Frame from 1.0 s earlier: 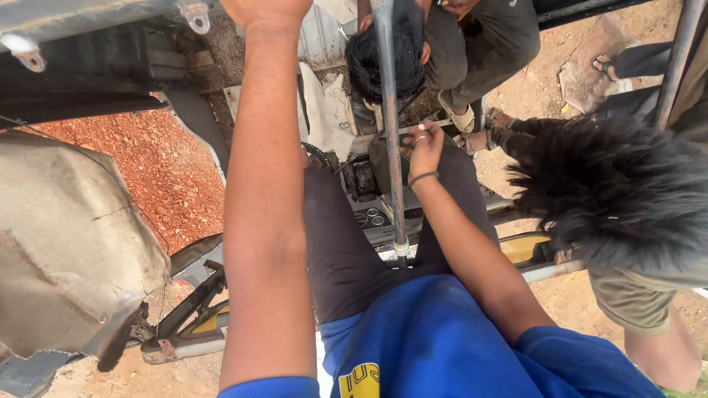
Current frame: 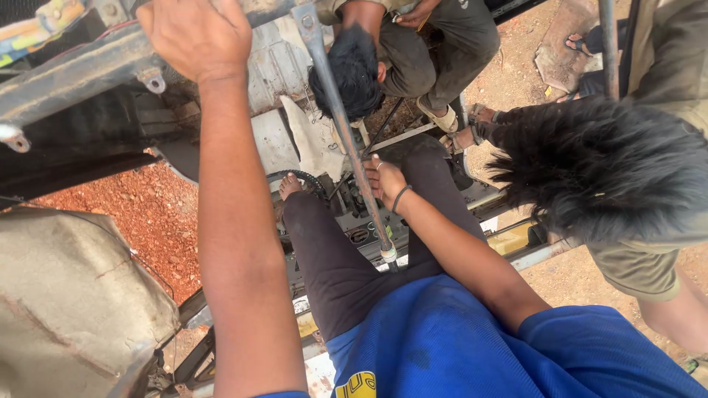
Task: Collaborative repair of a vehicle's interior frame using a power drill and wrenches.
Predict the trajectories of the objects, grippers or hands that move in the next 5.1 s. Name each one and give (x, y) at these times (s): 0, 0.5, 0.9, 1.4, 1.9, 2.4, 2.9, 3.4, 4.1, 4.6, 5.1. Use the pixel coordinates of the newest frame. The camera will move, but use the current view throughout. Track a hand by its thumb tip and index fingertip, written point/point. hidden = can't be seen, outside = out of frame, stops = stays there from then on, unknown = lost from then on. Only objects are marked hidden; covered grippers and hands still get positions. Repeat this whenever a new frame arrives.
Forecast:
right hand: (376, 153)/(360, 165) (358, 190)/(370, 186) (357, 188)/(366, 178) (360, 189)/(370, 179) (361, 189)/(371, 178) (361, 187)/(371, 178) (363, 185)/(373, 176) (365, 188)/(372, 178) (360, 194)/(371, 183) stops

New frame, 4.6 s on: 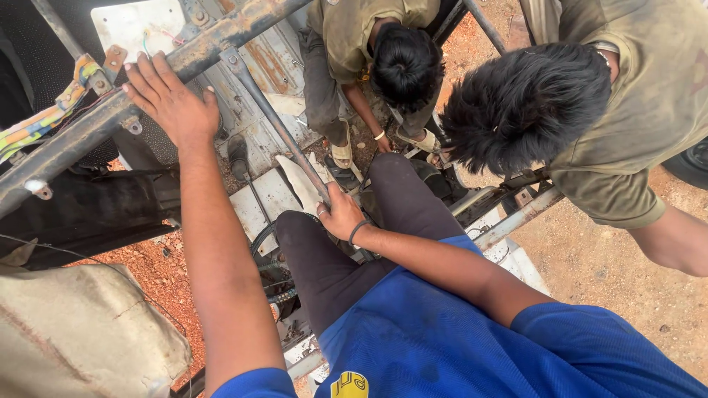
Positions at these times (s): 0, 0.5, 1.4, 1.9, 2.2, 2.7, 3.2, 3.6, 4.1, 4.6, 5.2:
silver ring wrench: hidden hidden hidden hidden hidden hidden hidden hidden (290, 89) (348, 130) (360, 182)
left hand: (207, 91)/(154, 55) (210, 91)/(154, 55) (220, 94)/(172, 69) unknown
right hand: (320, 205)/(330, 195) (321, 205)/(330, 194) (325, 207)/(331, 196) (327, 205)/(330, 195) (327, 206)/(330, 196) (326, 206)/(329, 196) (324, 197)/(332, 196) (354, 165)/(354, 167) (295, 87)/(288, 99) (356, 155)/(350, 154) (377, 217)/(374, 210)

